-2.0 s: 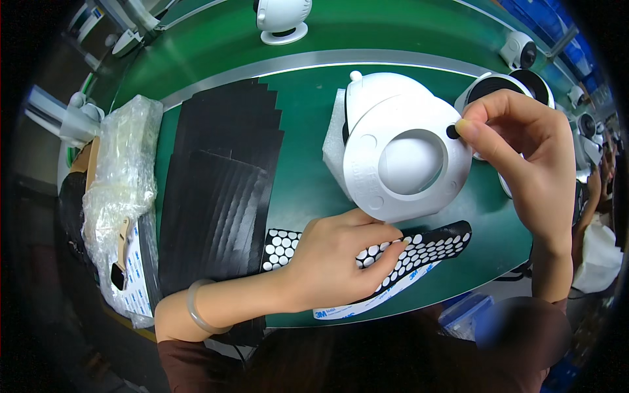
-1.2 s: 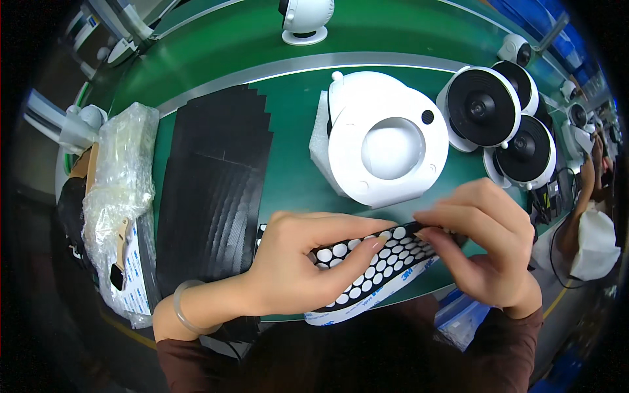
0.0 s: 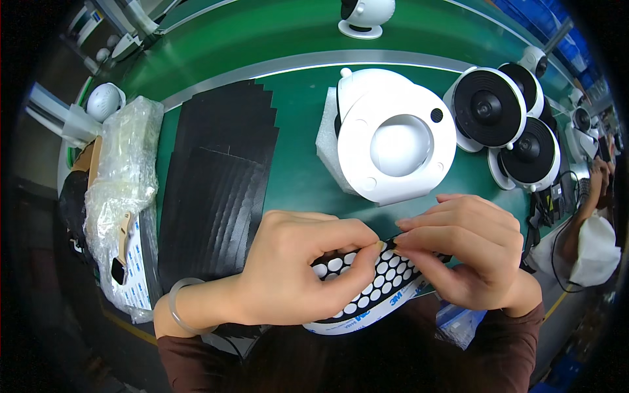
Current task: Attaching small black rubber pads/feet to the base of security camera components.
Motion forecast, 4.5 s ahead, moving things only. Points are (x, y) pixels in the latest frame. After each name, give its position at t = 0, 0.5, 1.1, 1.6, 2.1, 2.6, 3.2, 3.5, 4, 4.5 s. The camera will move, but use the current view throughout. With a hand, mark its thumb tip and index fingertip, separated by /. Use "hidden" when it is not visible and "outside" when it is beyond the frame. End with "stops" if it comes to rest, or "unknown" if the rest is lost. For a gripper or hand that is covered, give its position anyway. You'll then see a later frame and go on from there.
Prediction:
black sheet of adhesive pads with white dots: (374, 277) (374, 273) (377, 276) (369, 283) (369, 281) (368, 249) stops
small black round rubber pad: hidden hidden hidden hidden hidden (378, 126) (380, 129) (378, 129) (379, 129) (345, 130)
left hand: (364, 254)/(367, 248) (362, 248)/(370, 240) (369, 253)/(375, 241) (371, 245)/(373, 242) (364, 247)/(365, 240) (374, 232)/(383, 221) (377, 228)/(385, 217) (377, 227)/(383, 216) (378, 223)/(383, 213) (379, 223)/(385, 215)
right hand: (410, 250)/(414, 236) (413, 244)/(414, 230) (412, 245)/(414, 233) (413, 249)/(414, 236) (416, 242)/(415, 236) (387, 116)/(392, 115) (390, 121)/(396, 116) (389, 123)/(396, 120) (388, 124)/(395, 119) (389, 87)/(394, 70)

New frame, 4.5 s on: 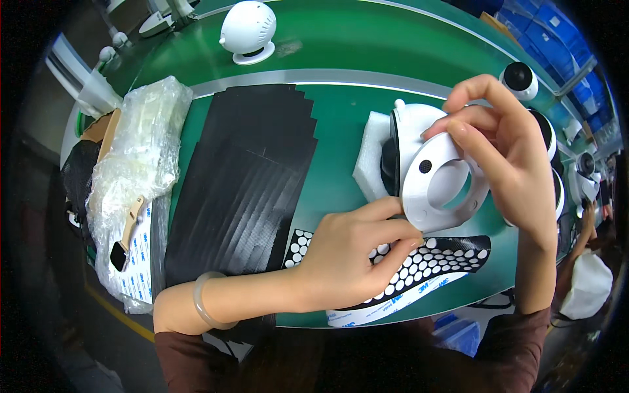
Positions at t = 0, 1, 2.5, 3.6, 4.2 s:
white round camera unit with ring base: (434, 165) (420, 162) (420, 162) (420, 162) (435, 163)
white round camera unit with ring base: (248, 31) outside (513, 188) stops
black sheet of adhesive pads with white dots: (395, 265) (381, 266) (413, 301) (395, 296) (381, 268)
left hand: (409, 245)/(414, 238) (393, 255)/(398, 249) (407, 286)/(423, 270) (398, 275)/(401, 273) (399, 251)/(401, 218)
right hand: (449, 129)/(453, 114) (505, 14)/outside (459, 276)/(459, 265) (439, 273)/(442, 269) (446, 216)/(448, 211)

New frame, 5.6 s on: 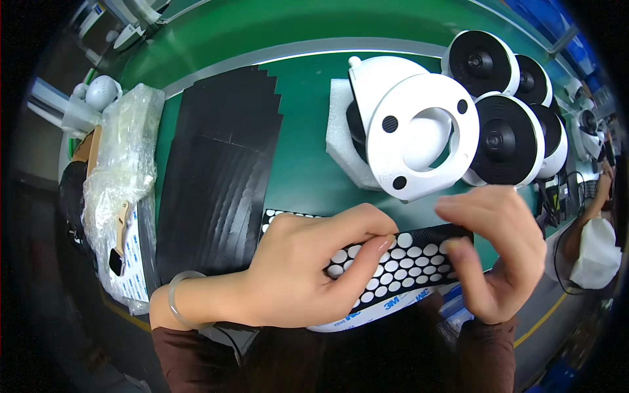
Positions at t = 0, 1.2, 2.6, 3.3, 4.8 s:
white round camera unit with ring base: (413, 126) (413, 126) (406, 133) (354, 20) outside
white round camera unit with ring base: (102, 92) (102, 92) (102, 92) (102, 92) (214, 22)
black sheet of adhesive pads with white dots: (374, 270) (363, 264) (365, 251) (348, 249) (336, 250)
small black round rubber pad: hidden (494, 195) (453, 164) hidden hidden
left hand: (377, 244)/(385, 238) (371, 239)/(372, 206) (363, 228)/(369, 193) (379, 240)/(374, 227) (380, 246)/(376, 243)
right hand: (447, 236)/(452, 209) (492, 200)/(492, 192) (492, 151)/(499, 117) outside (208, 58)/(194, 9)

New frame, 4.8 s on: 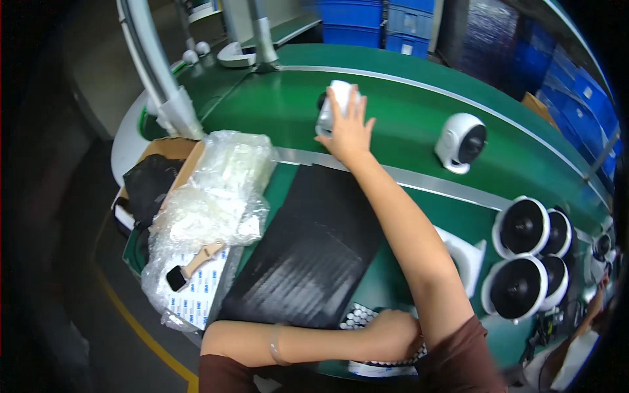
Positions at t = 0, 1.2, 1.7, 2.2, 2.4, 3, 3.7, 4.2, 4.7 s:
white round camera unit with ring base: (337, 108) (457, 264) (469, 275) stops
black sheet of adhesive pads with white dots: (378, 339) (397, 334) (413, 359) (409, 363) (408, 363) (408, 360) (414, 357) stops
left hand: (413, 343)/(410, 340) (422, 322)/(418, 317) (422, 352)/(426, 346) (416, 352)/(416, 348) (417, 352)/(414, 350) (417, 354)/(412, 353) (417, 341)/(416, 340) stops
right hand: (322, 140)/(329, 89) (479, 222)/(476, 219) (452, 357)/(455, 348) (437, 354)/(445, 345) (435, 353)/(441, 347) (436, 352)/(443, 347) (444, 345)/(451, 337) (440, 346)/(447, 339) (442, 352)/(448, 345)

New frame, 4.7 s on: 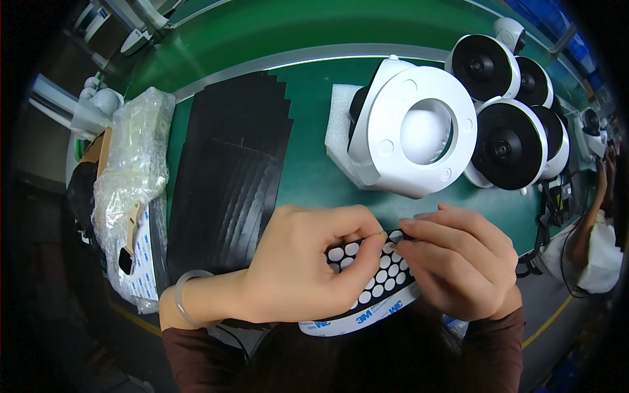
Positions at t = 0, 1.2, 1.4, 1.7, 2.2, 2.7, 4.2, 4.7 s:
black sheet of adhesive pads with white dots: (369, 272) (368, 245) (369, 246) (370, 246) (368, 255) (366, 274) (363, 251) (362, 247)
small black round rubber pad: hidden (398, 155) (398, 162) (393, 162) (380, 171) stops
left hand: (368, 244)/(371, 244) (366, 227)/(363, 155) (371, 231)/(376, 167) (371, 233)/(374, 167) (357, 246)/(365, 199) (368, 259)/(375, 253) (357, 225)/(361, 164) (355, 220)/(365, 165)
right hand: (413, 254)/(415, 241) (416, 149)/(418, 146) (416, 155)/(417, 152) (411, 159)/(412, 155) (449, 161)/(462, 128) (406, 259)/(410, 244) (457, 181)/(456, 173) (448, 183)/(450, 175)

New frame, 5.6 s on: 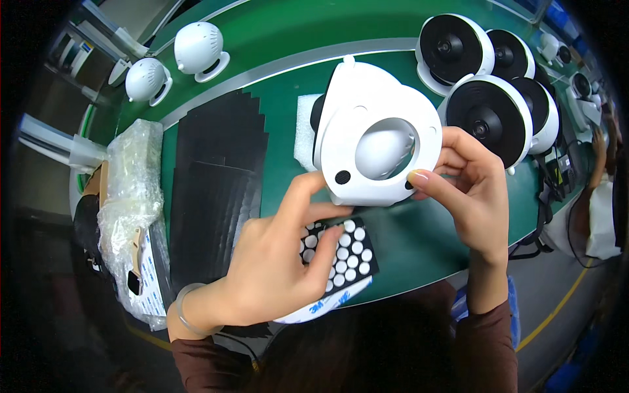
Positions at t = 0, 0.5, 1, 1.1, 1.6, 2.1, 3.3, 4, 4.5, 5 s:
black sheet of adhesive pads with white dots: (332, 257) (376, 274) (435, 235) (444, 246) (413, 226) (408, 250) (442, 273) (442, 270) (419, 289) (448, 297)
left hand: (327, 231)/(326, 179) (409, 275)/(387, 256) (432, 242)/(422, 236) (449, 256)/(434, 241) (380, 264)/(389, 203) (359, 274)/(372, 237) (382, 276)/(377, 257) (381, 272)/(389, 256) (391, 278)/(399, 266) (400, 286)/(402, 284)
right hand: (411, 175)/(414, 143) (425, 261)/(426, 232) (496, 243)/(508, 195) (480, 244)/(484, 214) (432, 251)/(426, 207) (434, 260)/(423, 237) (479, 242)/(479, 240) (420, 264)/(421, 245) (425, 268)/(424, 270) (432, 281)/(437, 275)

